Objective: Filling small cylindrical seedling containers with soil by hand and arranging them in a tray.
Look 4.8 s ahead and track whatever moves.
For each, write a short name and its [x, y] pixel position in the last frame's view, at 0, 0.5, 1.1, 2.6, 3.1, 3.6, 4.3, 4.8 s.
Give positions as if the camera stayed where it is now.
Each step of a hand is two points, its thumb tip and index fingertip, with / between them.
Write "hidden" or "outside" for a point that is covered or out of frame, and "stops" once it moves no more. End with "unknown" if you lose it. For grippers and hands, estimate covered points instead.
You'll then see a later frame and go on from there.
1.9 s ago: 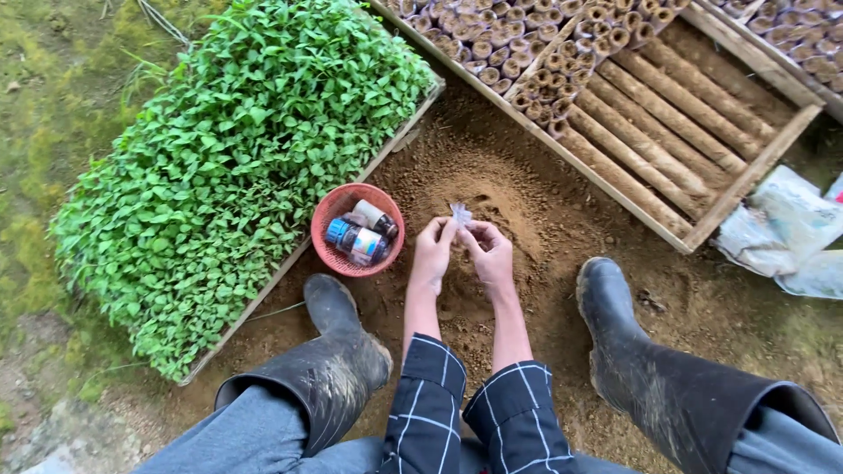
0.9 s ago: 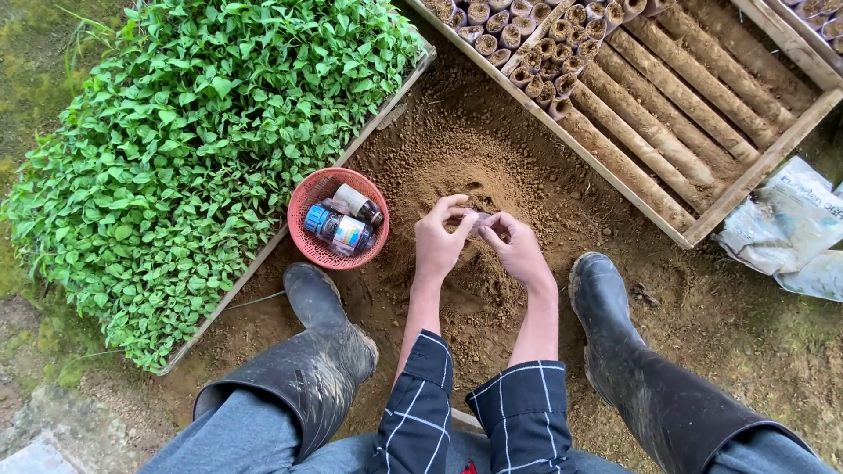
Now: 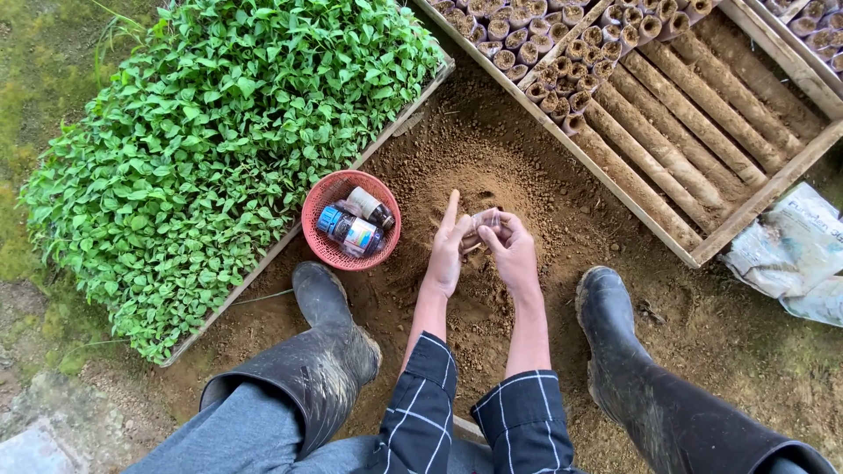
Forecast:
small translucent plastic seedling bag: [483, 224] [476, 232] [468, 239] [457, 238] [438, 206] [442, 218] [471, 253] [468, 245]
left hand: [464, 216]/[454, 193] [445, 226]/[439, 210] [475, 264]/[477, 260] [468, 255]/[468, 254] [446, 223]/[457, 226] [445, 234]/[451, 231] [470, 258]/[472, 249] [469, 257]/[470, 254]
right hand: [484, 229]/[490, 214] [436, 269]/[447, 232] [487, 225]/[485, 216] [504, 227]/[483, 210] [423, 243]/[416, 232] [448, 235]/[446, 233] [483, 246]/[465, 213] [490, 255]/[472, 210]

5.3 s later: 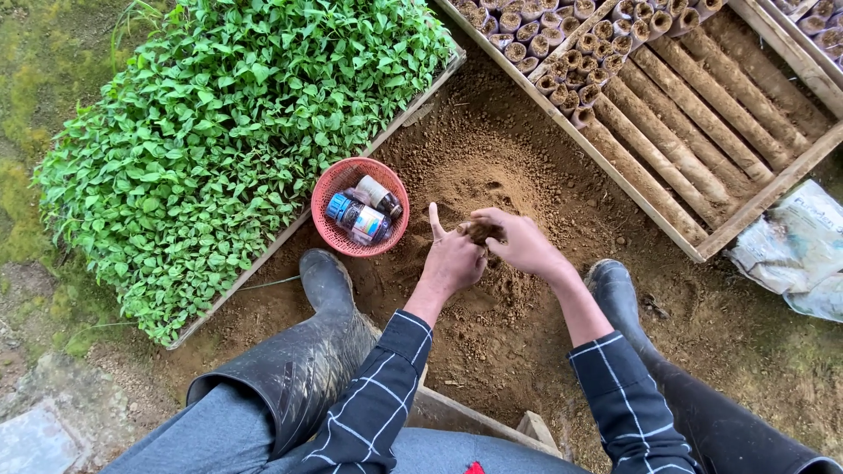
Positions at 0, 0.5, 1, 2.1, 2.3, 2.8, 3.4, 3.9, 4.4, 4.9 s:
small translucent plastic seedling bag: [476, 237] [475, 235] [477, 239] [466, 241] [455, 240] [447, 238] [461, 236] [453, 232] [449, 234] [462, 235]
left hand: [475, 254]/[480, 245] [476, 254]/[478, 251] [477, 254]/[478, 250] [455, 216]/[470, 221] [450, 220]/[459, 223] [437, 222]/[448, 223] [454, 216]/[467, 220] [446, 213]/[458, 220] [441, 217]/[452, 219] [455, 215]/[472, 223]
right hand: [488, 244]/[471, 213] [495, 253]/[483, 207] [492, 242]/[475, 227] [466, 246]/[466, 242] [481, 220]/[478, 202] [482, 226]/[472, 220] [477, 238]/[464, 231] [486, 224]/[475, 203] [477, 222]/[470, 216] [461, 248]/[460, 229]

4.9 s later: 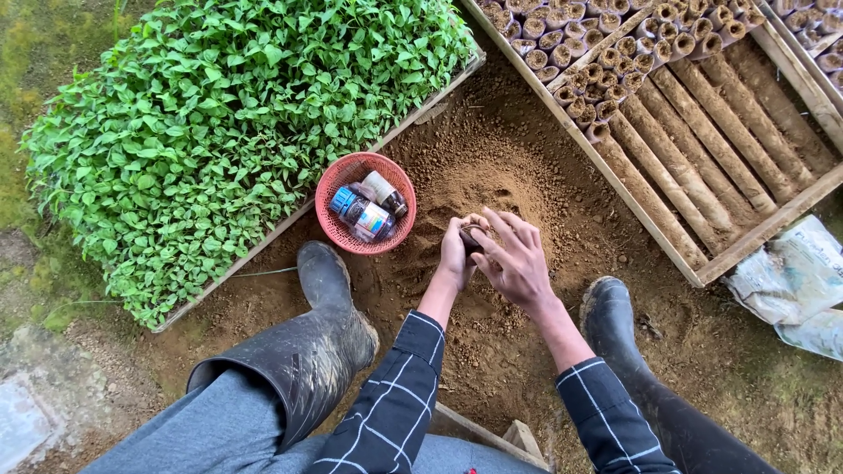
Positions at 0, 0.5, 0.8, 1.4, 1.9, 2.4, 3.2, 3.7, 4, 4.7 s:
small translucent plastic seedling bag: [472, 237] [451, 236] [451, 237] [476, 238] [473, 238] [460, 237] [475, 247] [472, 244] [450, 233] [475, 241]
left hand: [466, 216]/[483, 225] [445, 215]/[459, 220] [445, 218]/[456, 224] [474, 216]/[488, 225] [469, 219]/[479, 230] [458, 219]/[468, 229] [473, 227]/[482, 239] [467, 225]/[476, 238] [447, 215]/[458, 220] [468, 217]/[479, 227]
right hand: [473, 252]/[473, 232] [478, 241]/[484, 212] [492, 239]/[485, 229] [472, 255]/[477, 224] [466, 261]/[463, 230] [497, 239]/[490, 229] [467, 268]/[467, 239] [462, 262]/[464, 234] [475, 252]/[476, 225] [466, 250]/[482, 215]

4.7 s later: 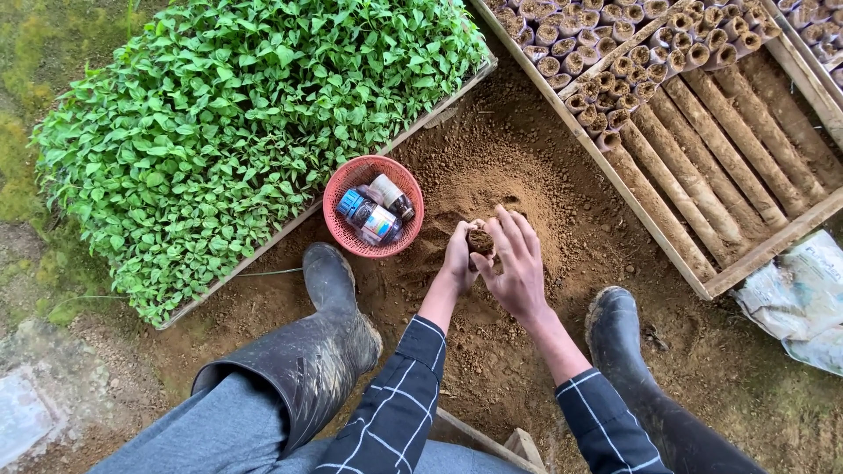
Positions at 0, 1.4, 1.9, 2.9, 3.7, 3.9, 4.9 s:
small translucent plastic seedling bag: [479, 244] [471, 240] [457, 237] [479, 246] [477, 245] [477, 244] [488, 246]
left hand: [473, 220]/[483, 230] [466, 220]/[472, 229] [452, 219]/[461, 226] [475, 230]/[485, 236] [468, 228]/[481, 236] [468, 230]/[481, 238] [467, 215]/[490, 236]
right hand: [471, 252]/[487, 218] [469, 256]/[474, 222] [499, 247]/[490, 239] [474, 261]/[473, 238] [470, 261]/[472, 242] [470, 261]/[471, 243] [483, 257]/[482, 223]

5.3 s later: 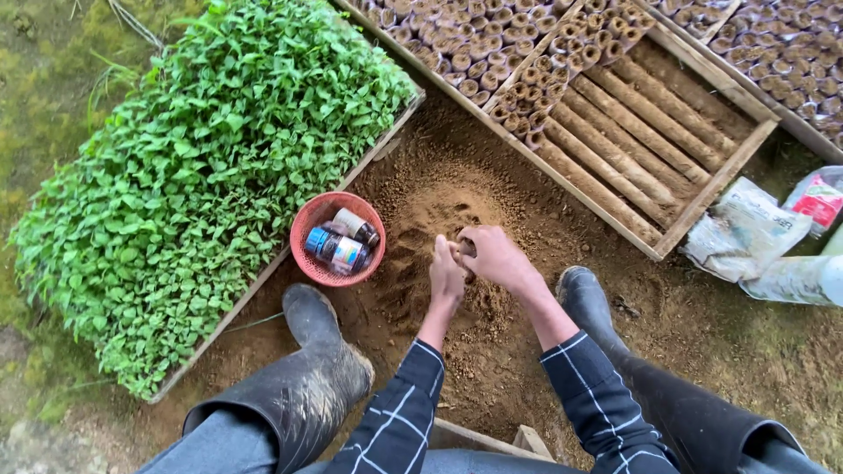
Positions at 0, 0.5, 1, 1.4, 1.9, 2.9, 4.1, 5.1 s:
small translucent plastic seedling bag: [465, 250] [599, 155] [611, 65] [612, 56] [619, 69] [607, 72] stops
left hand: [440, 234]/[464, 256] [498, 314]/[431, 307] [502, 332]/[427, 325] [506, 333]/[431, 326] [512, 328]/[437, 326] [421, 312]/[389, 303] [455, 256]/[446, 227] [397, 306]/[386, 295]
right hand: [464, 264]/[460, 250] [589, 167]/[585, 155] [602, 73]/[611, 60] [597, 63]/[614, 51] [610, 79]/[621, 66] [470, 258]/[491, 229] [454, 246]/[439, 230] [345, 278]/[342, 281]

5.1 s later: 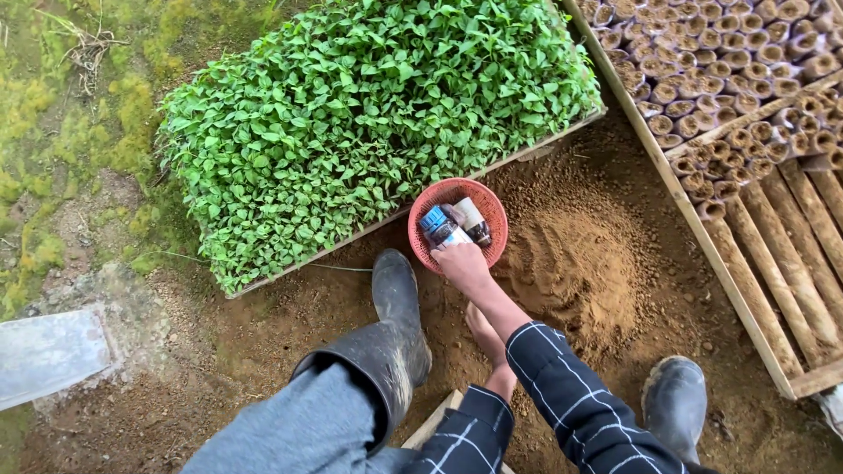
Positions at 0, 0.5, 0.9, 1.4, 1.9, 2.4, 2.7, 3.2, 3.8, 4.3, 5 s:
small translucent plastic seedling bag: hidden [446, 243] [561, 264] [626, 263] [643, 261] [631, 265] [620, 265] [628, 264] [631, 266] [617, 263] [605, 267]
left hand: [487, 304]/[481, 289] [492, 301]/[483, 289] [542, 276]/[560, 276] [631, 265]/[629, 267] [631, 252]/[638, 265] [632, 262]/[634, 254] [616, 254]/[619, 248] [616, 256]/[616, 235] [624, 262]/[610, 232] [605, 258]/[588, 228] [592, 253]/[580, 230]
right hand: [445, 256]/[439, 257] [451, 246]/[452, 238] [572, 267]/[573, 259] [648, 274]/[647, 250] [660, 261]/[662, 255] [636, 272]/[650, 249] [621, 290]/[639, 251] [645, 263]/[643, 268] [642, 262]/[637, 267] [635, 263]/[629, 267] [603, 274]/[610, 262]

